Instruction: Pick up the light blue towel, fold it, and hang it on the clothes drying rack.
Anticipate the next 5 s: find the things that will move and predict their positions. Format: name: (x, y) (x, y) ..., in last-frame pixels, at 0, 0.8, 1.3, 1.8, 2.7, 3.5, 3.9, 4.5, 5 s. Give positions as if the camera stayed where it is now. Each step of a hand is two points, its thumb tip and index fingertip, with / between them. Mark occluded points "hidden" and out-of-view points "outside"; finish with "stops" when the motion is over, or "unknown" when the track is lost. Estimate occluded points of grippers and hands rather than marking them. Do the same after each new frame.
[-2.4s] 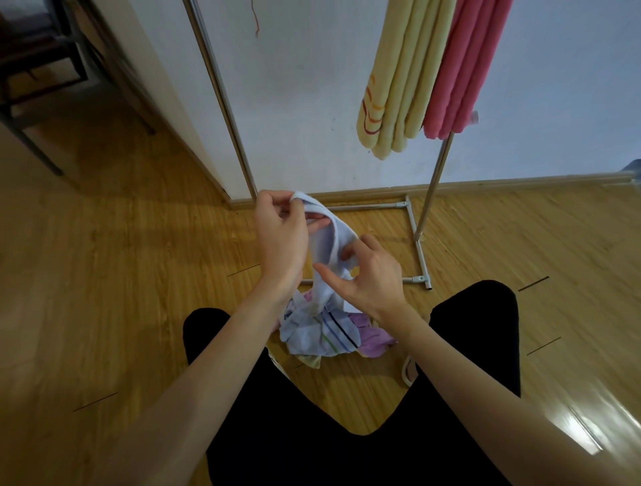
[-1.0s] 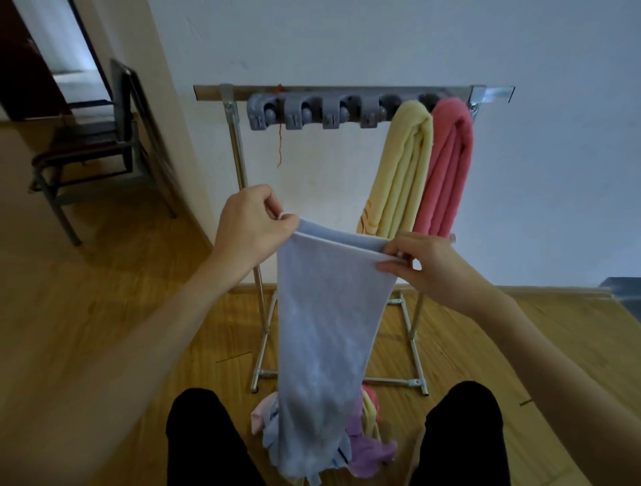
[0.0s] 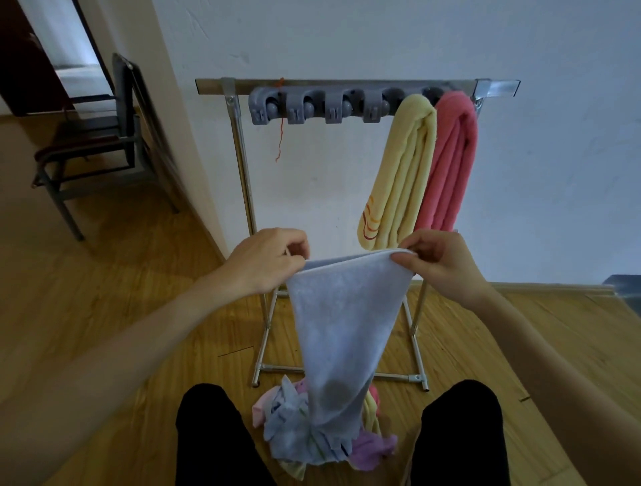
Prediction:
plain light blue towel: (343, 331) (344, 335) (340, 339) (333, 325) (340, 306) (334, 340) (315, 339) (344, 307) (351, 224)
left hand: (300, 258)/(308, 264) (338, 297)/(340, 297) (348, 247)/(341, 250) (352, 226)/(342, 229) (328, 297)/(320, 269) (329, 321)/(323, 324) (341, 315)/(342, 318) (331, 294)/(339, 291) (328, 218)/(341, 206)
right hand: (394, 255)/(395, 254) (361, 249)/(365, 247) (367, 238)/(368, 236) (363, 226)/(353, 221) (354, 217)/(348, 206) (416, 325)/(419, 318) (371, 326)/(366, 317) (392, 288)/(393, 292) (407, 213)/(379, 219)

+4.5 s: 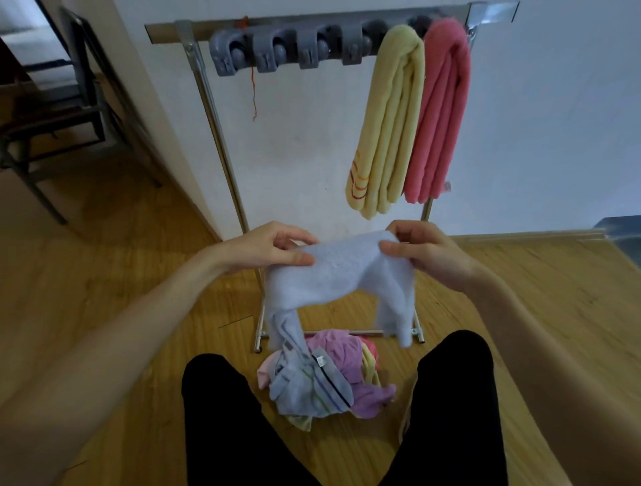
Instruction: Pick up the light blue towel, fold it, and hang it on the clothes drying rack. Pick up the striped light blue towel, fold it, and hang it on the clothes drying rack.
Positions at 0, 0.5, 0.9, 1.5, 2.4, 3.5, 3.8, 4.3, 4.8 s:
plain light blue towel: (335, 271) (343, 104) (341, 23) (335, 111) (339, 129) (315, 172) (320, 199) (339, 183) (339, 183)
striped light blue towel: (309, 384) (309, 384) (309, 384) (309, 384) (309, 384) (309, 384) (309, 384) (309, 384) (312, 336)
left hand: (316, 259)/(326, 255) (308, 177)/(322, 163) (302, 45)/(320, 13) (329, 69)/(339, 35) (348, 171)/(331, 147) (309, 185)/(304, 185) (331, 216)/(323, 215) (311, 331)/(314, 328) (324, 357)/(332, 352)
right hand: (380, 247)/(382, 252) (394, 166)/(364, 174) (373, 72)/(370, 37) (362, 89)/(369, 42) (354, 146)/(371, 133) (349, 197)/(354, 201) (351, 224)/(356, 223) (350, 358)/(349, 355) (336, 375)/(342, 379)

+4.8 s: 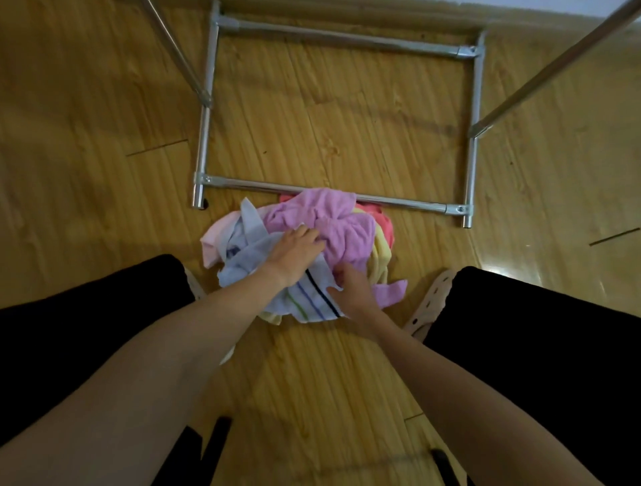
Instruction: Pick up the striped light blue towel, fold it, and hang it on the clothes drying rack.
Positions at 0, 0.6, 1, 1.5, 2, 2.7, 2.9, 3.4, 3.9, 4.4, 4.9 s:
left hand: (309, 250)/(324, 241) (271, 231)/(268, 224) outside unknown
right hand: (327, 283)/(335, 286) (330, 311)/(340, 322) (419, 330)/(416, 350) unknown

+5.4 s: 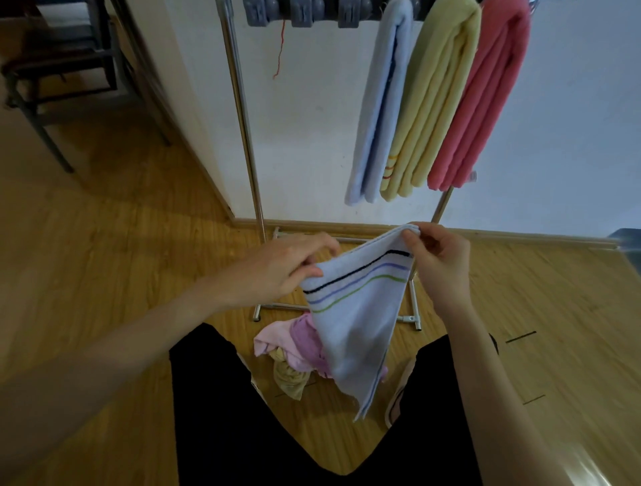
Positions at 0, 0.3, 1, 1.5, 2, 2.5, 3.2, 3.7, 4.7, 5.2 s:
striped light blue towel: (359, 311) (358, 312) (345, 311) (336, 305) (344, 276) (344, 258) (325, 289) (334, 283) (392, 62) outside
left hand: (325, 268)/(334, 259) (317, 296)/(349, 293) (346, 262)/(359, 265) (359, 231)/(348, 232) (371, 183)/(358, 176) (341, 282)/(335, 272) (352, 255)/(337, 265) (376, 243)/(367, 253) (346, 59)/(375, 42) outside
right hand: (407, 230)/(402, 225) (400, 223)/(394, 219) (379, 226)/(374, 221) (366, 233)/(356, 222) (372, 194)/(367, 178) (372, 179)/(372, 168) (412, 291)/(411, 285) (370, 262)/(357, 263) (460, 43)/(414, 49) (437, 13)/outside

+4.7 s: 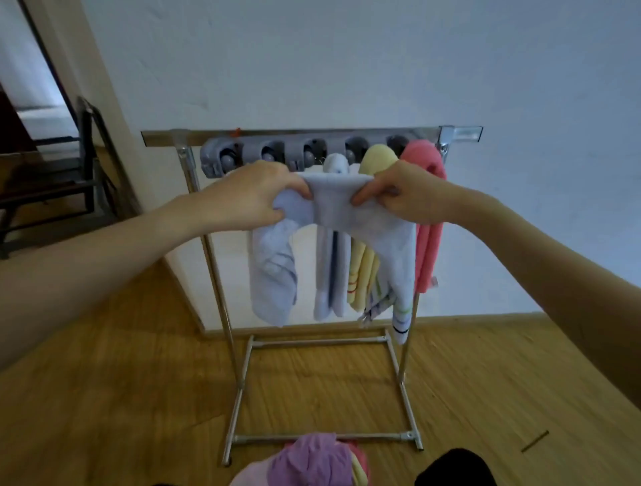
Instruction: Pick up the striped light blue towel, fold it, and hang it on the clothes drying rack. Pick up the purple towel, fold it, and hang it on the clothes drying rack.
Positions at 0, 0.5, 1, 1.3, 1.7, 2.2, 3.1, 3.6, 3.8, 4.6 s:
striped light blue towel: hidden (327, 90) (320, 140) (317, 182) (331, 238) (343, 258) (309, 292) (332, 361) stops
left hand: (289, 213)/(314, 198) (299, 150)/(310, 138) (316, 184)/(325, 164) (319, 210)/(326, 174) (305, 256)/(298, 260) (348, 272)/(327, 255) (304, 271)/(293, 260) (300, 371)/(303, 358) (295, 433)/(296, 424) outside
right hand: (387, 195)/(349, 201) (366, 167)/(359, 149) (354, 200)/(347, 176) (357, 222)/(346, 191) (356, 250)/(369, 218) (363, 271)/(369, 253) (332, 274)/(335, 269) (347, 371)/(344, 354) (349, 450)/(346, 432) outside

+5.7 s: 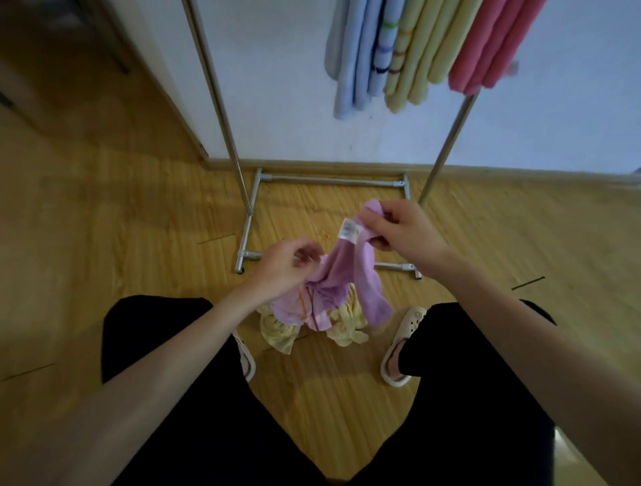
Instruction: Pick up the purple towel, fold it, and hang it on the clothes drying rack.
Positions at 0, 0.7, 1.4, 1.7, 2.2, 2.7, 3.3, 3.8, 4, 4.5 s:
purple towel: (346, 271) (304, 262) (287, 284) (286, 270) (296, 286) (305, 276) (307, 284) (331, 157) (332, 95) (335, 182)
left hand: (318, 263)/(324, 253) (274, 206)/(283, 223) (248, 154)/(263, 148) (244, 145)/(258, 142) (259, 142)/(272, 141) (267, 140)/(279, 140) (246, 191)/(246, 184) outside outside (326, 72)/(388, 14)
right hand: (361, 214)/(367, 233) (377, 106)/(363, 123) (351, 254)/(350, 224) (365, 233)/(359, 230) (348, 250)/(341, 253) (318, 266)/(320, 251) (373, 199)/(371, 198) (465, 5)/(470, 6) outside outside

